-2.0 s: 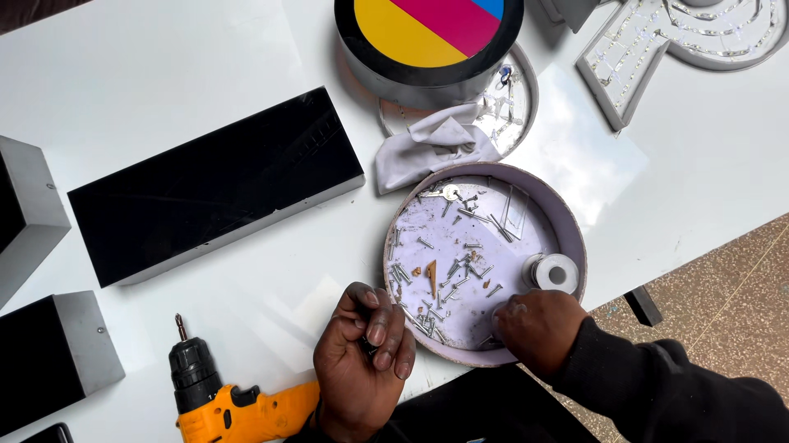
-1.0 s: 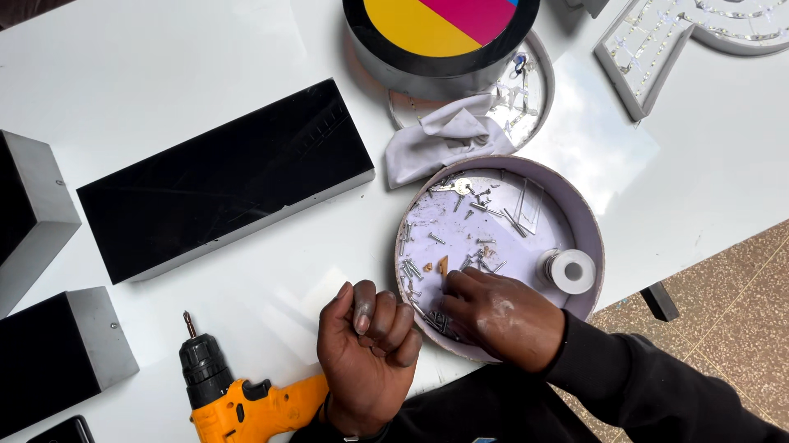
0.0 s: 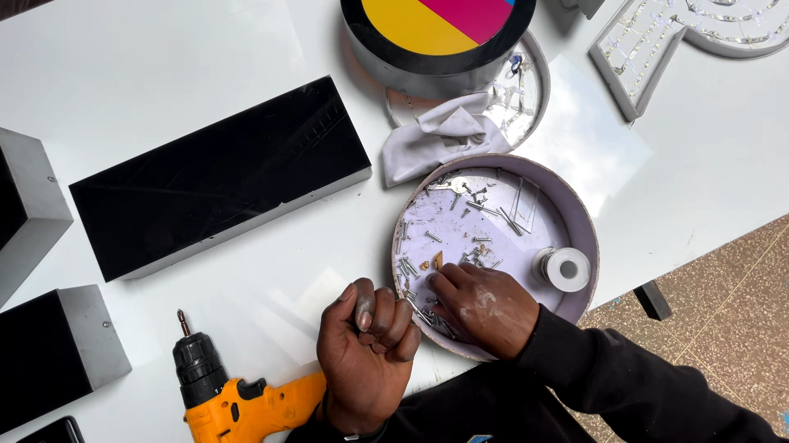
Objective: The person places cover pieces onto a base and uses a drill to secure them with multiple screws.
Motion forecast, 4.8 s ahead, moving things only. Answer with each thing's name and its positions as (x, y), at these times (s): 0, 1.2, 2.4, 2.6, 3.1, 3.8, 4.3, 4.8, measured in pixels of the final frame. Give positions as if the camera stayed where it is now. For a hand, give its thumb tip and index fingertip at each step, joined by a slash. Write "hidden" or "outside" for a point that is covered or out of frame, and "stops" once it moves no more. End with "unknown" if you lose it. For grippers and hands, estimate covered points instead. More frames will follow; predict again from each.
right hand: (433, 309)/(439, 287) (432, 299)/(430, 289) (456, 292)/(476, 315) (466, 285)/(455, 281) (459, 291)/(465, 293) (430, 290)/(427, 284) (430, 297)/(423, 293) (450, 295)/(439, 295)

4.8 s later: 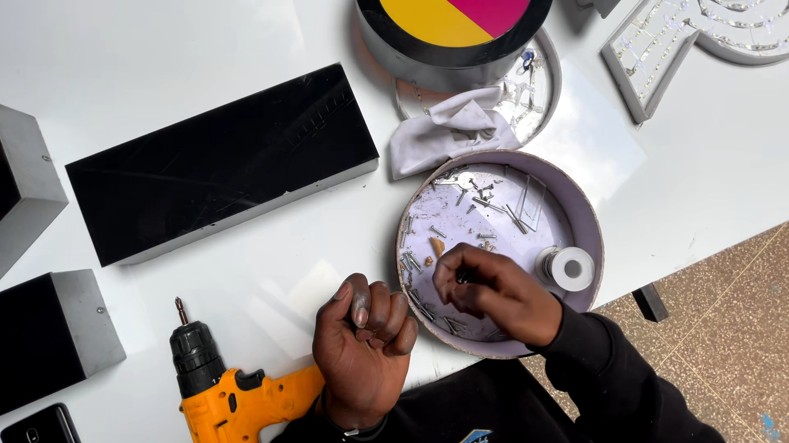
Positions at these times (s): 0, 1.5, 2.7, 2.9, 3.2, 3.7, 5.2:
orange cordless drill: (237, 397) (237, 397) (237, 397) (237, 397) (249, 407) (252, 389) outside
handful of small silver screws: hidden hidden (362, 423) outside outside outside outside
left hand: (352, 289)/(358, 325) (350, 292)/(354, 327) (357, 405)/(340, 370) outside outside outside outside
right hand: (452, 290)/(441, 289) (418, 297)/(418, 291) outside/(409, 440) (391, 440)/(377, 433) outside/(224, 409) (272, 426)/(231, 376) outside

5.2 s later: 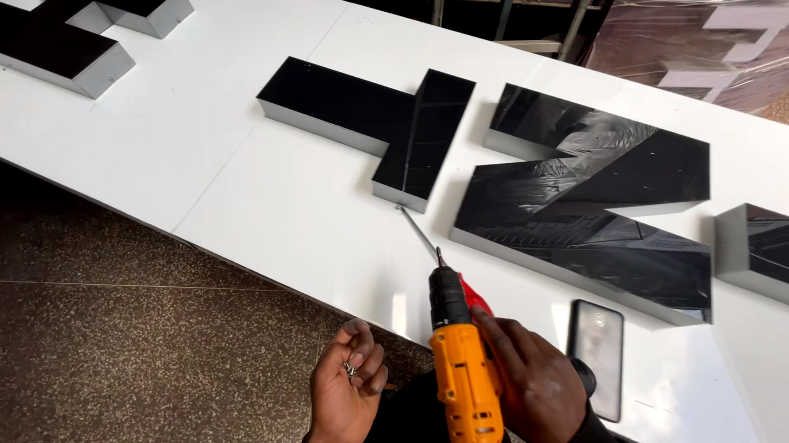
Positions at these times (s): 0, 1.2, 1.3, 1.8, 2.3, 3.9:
orange cordless drill: (475, 369) (383, 286) (386, 282) (380, 282) (381, 285) (378, 275)
left hand: (361, 352)/(365, 334) (365, 229)/(384, 224) (365, 226)/(385, 224) (362, 225)/(384, 220) (362, 230)/(383, 225) (359, 223)/(381, 212)
right hand: (484, 359)/(480, 312) (396, 286)/(403, 244) (400, 288)/(404, 241) (397, 286)/(403, 241) (399, 288)/(402, 243) (395, 276)/(402, 235)

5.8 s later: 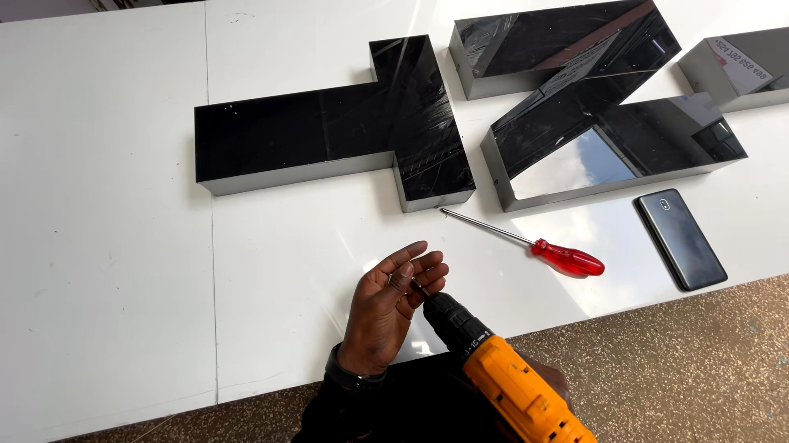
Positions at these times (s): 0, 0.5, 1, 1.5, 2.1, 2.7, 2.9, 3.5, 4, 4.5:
orange cordless drill: hidden hidden (510, 375) (495, 330) (260, 308) (18, 249) (17, 223) (59, 199) (76, 197) (79, 195)
small silver screw: hidden hidden (403, 281) (395, 239) (270, 192) (88, 181) (86, 170) (141, 160) (150, 160) (150, 157)
left hand: (410, 266)/(424, 245) (410, 267)/(424, 244) (395, 258)/(412, 236) (377, 285)/(378, 286) (248, 316)/(255, 296) outside/(28, 228) outside/(39, 201) outside/(31, 189) (20, 181)/(31, 200) (25, 178)/(40, 198)

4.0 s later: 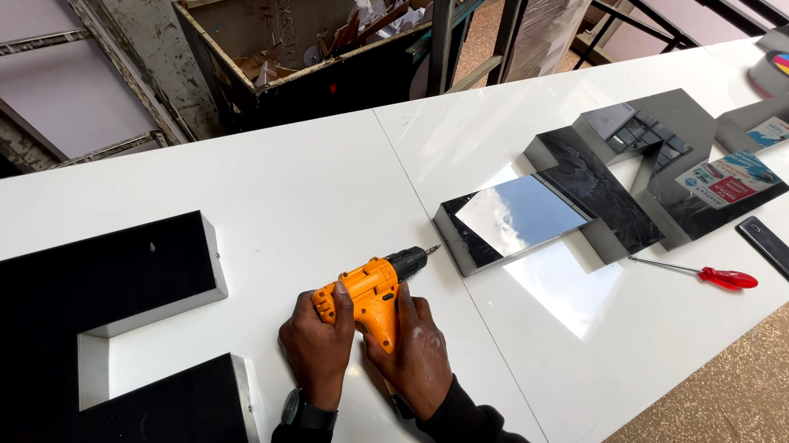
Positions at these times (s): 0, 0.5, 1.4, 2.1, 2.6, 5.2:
orange cordless drill: (372, 293) (378, 291) (378, 289) (383, 286) (391, 309) outside
left hand: (340, 286)/(328, 304) (346, 283)/(333, 300) (350, 280)/(337, 296) (356, 278)/(341, 296) (333, 300)/(345, 307) (687, 248)/(675, 239)
right hand: (366, 338)/(404, 283) (367, 330)/(410, 278) (372, 330)/(412, 277) (380, 327)/(414, 278) (387, 350)/(418, 289) outside/(788, 260)

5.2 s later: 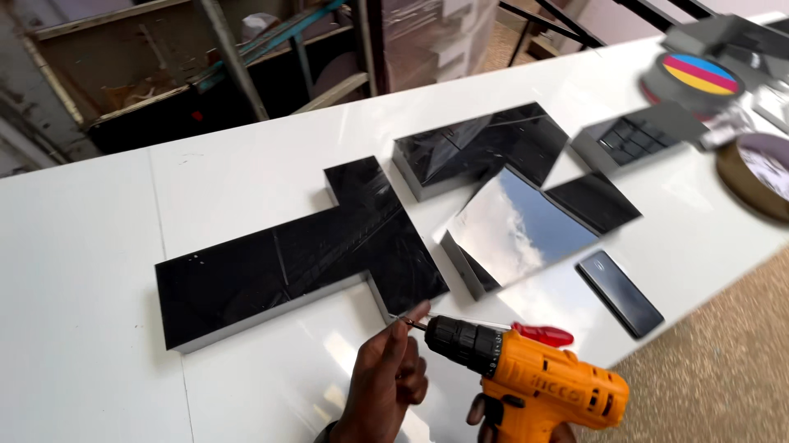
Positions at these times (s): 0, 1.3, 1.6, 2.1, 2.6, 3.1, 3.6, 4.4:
orange cordless drill: (536, 384) (496, 178) (431, 108) (370, 78) (365, 81) (356, 90) (350, 91) (343, 95)
small silver screw: (407, 321) (484, 327) (434, 236) (348, 160) (345, 158) (348, 168) stops
left hand: (400, 325)/(426, 304) (458, 191)/(482, 188) (390, 105)/(438, 132) (331, 151)/(327, 174) (350, 180)/(338, 199) (349, 179)/(349, 184) (350, 177)/(348, 182) (345, 174)/(342, 183)
right hand: (547, 390)/(536, 334) (509, 221)/(509, 134) (427, 113)/(433, 70) (359, 71)/(376, 54) (353, 77)/(372, 55) (345, 89)/(363, 64) (336, 93)/(352, 66) (334, 99)/(347, 71)

